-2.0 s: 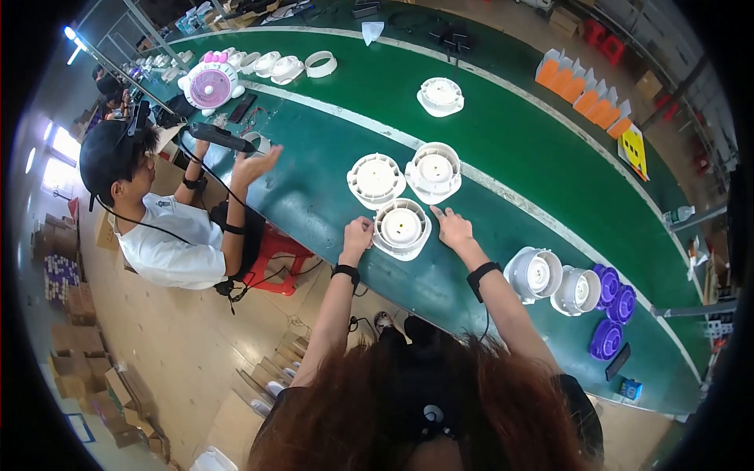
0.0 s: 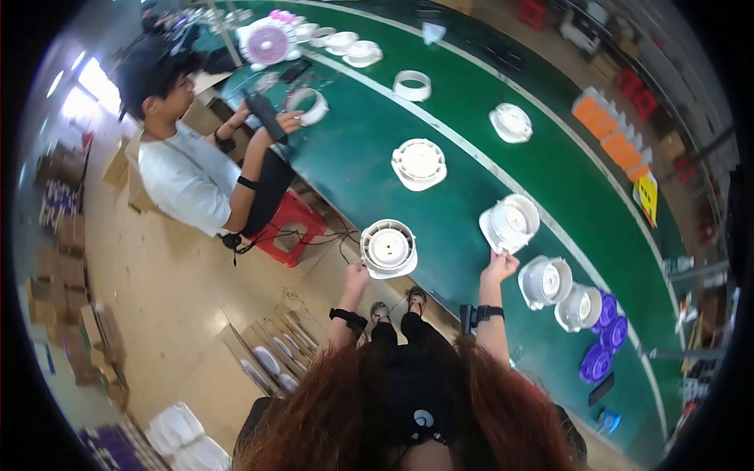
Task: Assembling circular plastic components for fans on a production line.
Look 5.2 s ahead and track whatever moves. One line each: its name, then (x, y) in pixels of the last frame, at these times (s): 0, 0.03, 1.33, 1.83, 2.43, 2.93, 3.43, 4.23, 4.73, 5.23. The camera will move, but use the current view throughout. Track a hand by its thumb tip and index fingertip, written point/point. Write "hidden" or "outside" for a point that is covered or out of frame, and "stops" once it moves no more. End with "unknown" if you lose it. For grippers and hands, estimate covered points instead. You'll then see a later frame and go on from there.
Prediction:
white round fan housing: (389, 248) (387, 249) outside outside outside outside outside outside outside hidden
white round fan housing: (510, 224) (509, 224) (227, 384) outside outside outside outside outside outside hidden
left hand: (365, 268)/(369, 260) (366, 269)/(369, 260) outside/(292, 469) outside outside outside outside outside outside (347, 340)/(336, 319)
right hand: (502, 246)/(505, 250) (504, 248)/(507, 252) (243, 350)/(243, 347) (231, 445)/(229, 445) (243, 460)/(241, 458) (250, 461)/(245, 461) outside outside (243, 435)/(236, 435) (338, 293)/(334, 290)

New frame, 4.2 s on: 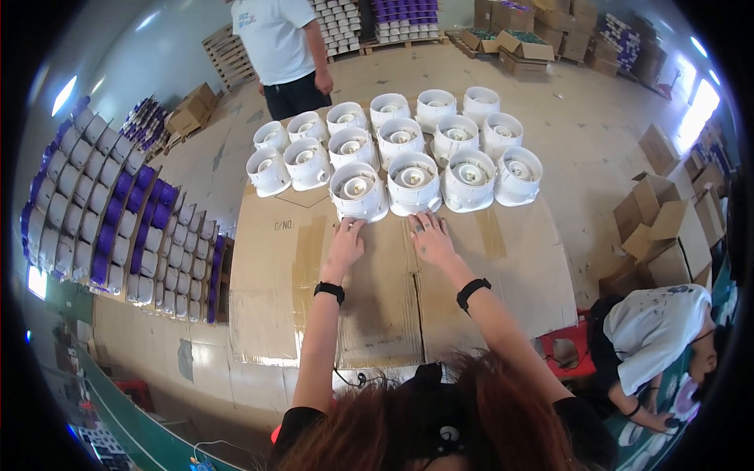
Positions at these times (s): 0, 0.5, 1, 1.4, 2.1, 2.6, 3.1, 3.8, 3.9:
left hand: (356, 238)/(363, 222) (400, 279)/(399, 259) (518, 439)/(533, 432) outside outside outside outside outside outside
right hand: (414, 236)/(414, 217) (498, 282)/(499, 268) (547, 443)/(549, 437) outside outside outside outside outside outside

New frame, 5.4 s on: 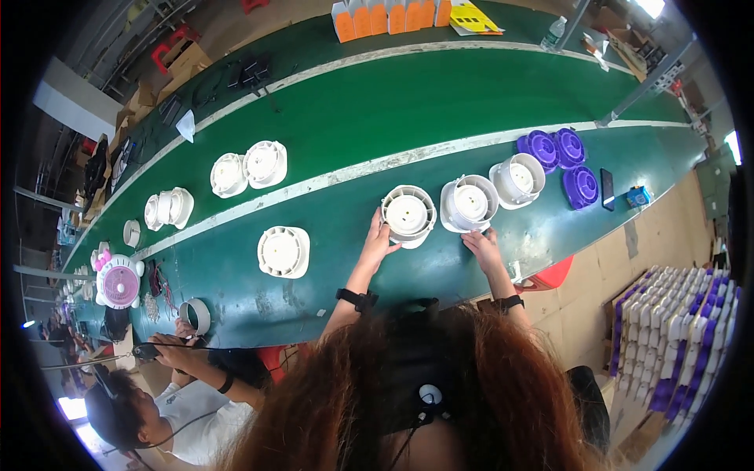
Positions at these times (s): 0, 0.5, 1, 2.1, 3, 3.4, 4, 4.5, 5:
white slotted fan base: (283, 251) (283, 251) (283, 251) (283, 251) (279, 243) (280, 240) (270, 231) (261, 239) (261, 239)
white slotted fan base: (408, 217) (418, 189) (422, 171) (413, 173) stops
white plastic ring: (408, 212) (418, 185) (422, 167) (413, 168) stops
white round fan housing: (469, 204) (472, 178) (469, 172) stops
white slotted fan base: (265, 164) (265, 164) (265, 164) (265, 164) (297, 152) (309, 149) (307, 198) (303, 210) (303, 210)
white slotted fan base: (230, 174) (230, 174) (230, 174) (230, 174) (230, 174) (230, 174) (230, 174) (271, 153) (285, 149)
left hand: (386, 222)/(381, 210) (404, 200)/(392, 191) (408, 188)/(393, 190) (327, 243)/(307, 230) (301, 254)/(293, 237) (300, 249)/(294, 231) (287, 231)/(274, 220) (310, 239)/(295, 221) (306, 239)/(297, 227)
right hand: (473, 231)/(486, 226) (479, 209)/(490, 202) (503, 220)/(509, 218) (401, 240)/(398, 228) (320, 172)/(323, 169) (325, 167)/(323, 162) (331, 217)/(323, 213) (301, 174)/(297, 166) (308, 161)/(304, 157)

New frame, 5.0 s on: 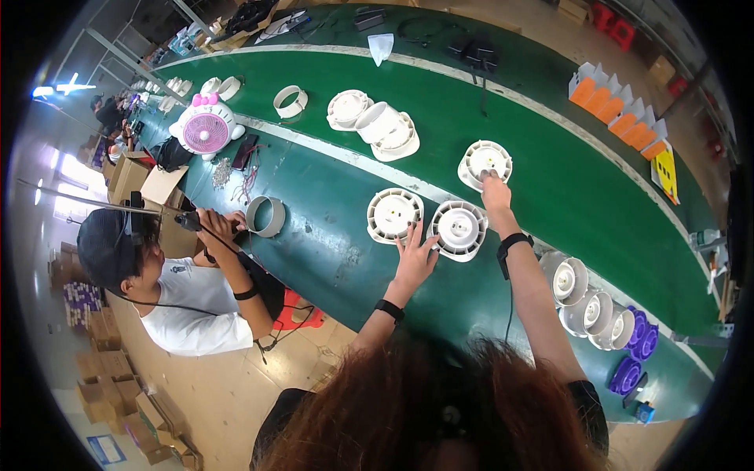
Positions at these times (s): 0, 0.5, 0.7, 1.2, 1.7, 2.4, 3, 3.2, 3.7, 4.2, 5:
white slotted fan base: (485, 165) (426, 198) (415, 206) (412, 211) stops
white plastic ring: (378, 122) (378, 122) (378, 122) (378, 122) (378, 122) (423, 135) (434, 142) (440, 145) (454, 151) (478, 158) (520, 228)
white slotted fan base: (396, 138) (396, 138) (396, 138) (396, 138) (396, 138) (421, 145) (434, 150) (437, 153) (450, 159) (475, 165) (515, 233)
left hand: (435, 253)/(437, 237) (424, 269)/(425, 260) (418, 292)/(419, 285) (409, 279)/(409, 271) (400, 284)/(398, 269) (401, 287)/(399, 269) unknown
right hand: (486, 185)/(485, 178) (438, 234)/(429, 217) (423, 242)/(416, 227) (416, 243)/(418, 229) (448, 159)/(447, 141) (438, 164)/(435, 155) (446, 169)/(444, 165) (451, 175)/(448, 168) (460, 182)/(460, 175) (488, 184)/(490, 180) (514, 256)/(518, 249)

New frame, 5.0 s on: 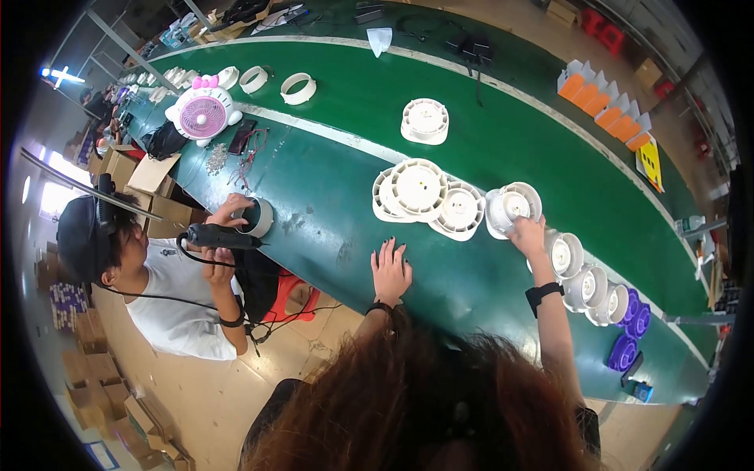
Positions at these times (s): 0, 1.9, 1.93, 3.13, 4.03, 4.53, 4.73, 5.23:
white slotted fan base: (560, 256) (560, 256) (560, 256) (511, 293) (526, 307) (495, 306) (432, 323) outside
white plastic ring: (563, 254) (563, 254) (563, 254) (516, 290) (530, 305) (498, 304) (434, 321) outside
white plastic ring: (517, 207) (448, 318) (448, 318) (459, 312) (455, 312) (428, 333) (359, 380) outside
white slotted fan base: (512, 212) (452, 320) (452, 320) (459, 317) (454, 316) (427, 336) (364, 383) outside
left hand: (404, 263)/(402, 247) (420, 334)/(418, 329) (419, 337)/(417, 331) (444, 343)/(433, 336) (434, 345)/(427, 336) (405, 364)/(405, 355) (363, 415)/(360, 407) outside
right hand: (511, 236)/(515, 229) (507, 309)/(505, 295) (516, 303)/(517, 289) (539, 280)/(532, 277) (546, 314)/(542, 308) (523, 308)/(517, 294) (473, 316)/(460, 305) (347, 446)/(335, 444)

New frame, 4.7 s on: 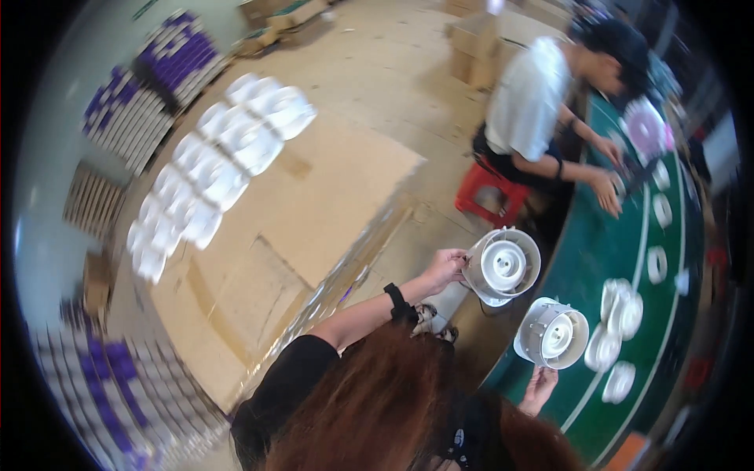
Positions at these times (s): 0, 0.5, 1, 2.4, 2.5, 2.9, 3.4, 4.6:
white slotted fan base: (549, 333) (406, 217) (226, 261) (190, 255) (190, 255) (179, 259) (177, 253) (174, 253)
white plastic ring: (556, 334) (412, 211) (222, 255) (187, 252) (186, 252) (176, 256) (174, 249) (170, 250)
white plastic ring: (505, 263) (252, 254) (154, 328) (165, 287) (163, 287) (161, 287) (152, 286) (149, 285)
white slotted fan base: (501, 267) (258, 260) (160, 329) (169, 289) (167, 289) (165, 289) (156, 287) (153, 287)
left hand: (468, 261)/(474, 259) (254, 294)/(254, 286) (170, 358)/(171, 350) (186, 316)/(184, 311) (185, 314)/(181, 308) (182, 313)/(174, 305) (190, 309)/(181, 302) (185, 309)/(180, 299)
right hand: (543, 369)/(551, 357) (444, 238)/(437, 223) (267, 262)/(263, 254) (213, 255)/(217, 253) (214, 256)/(218, 256) (209, 287)/(200, 276) (208, 281)/(200, 268) (185, 259)/(182, 250)

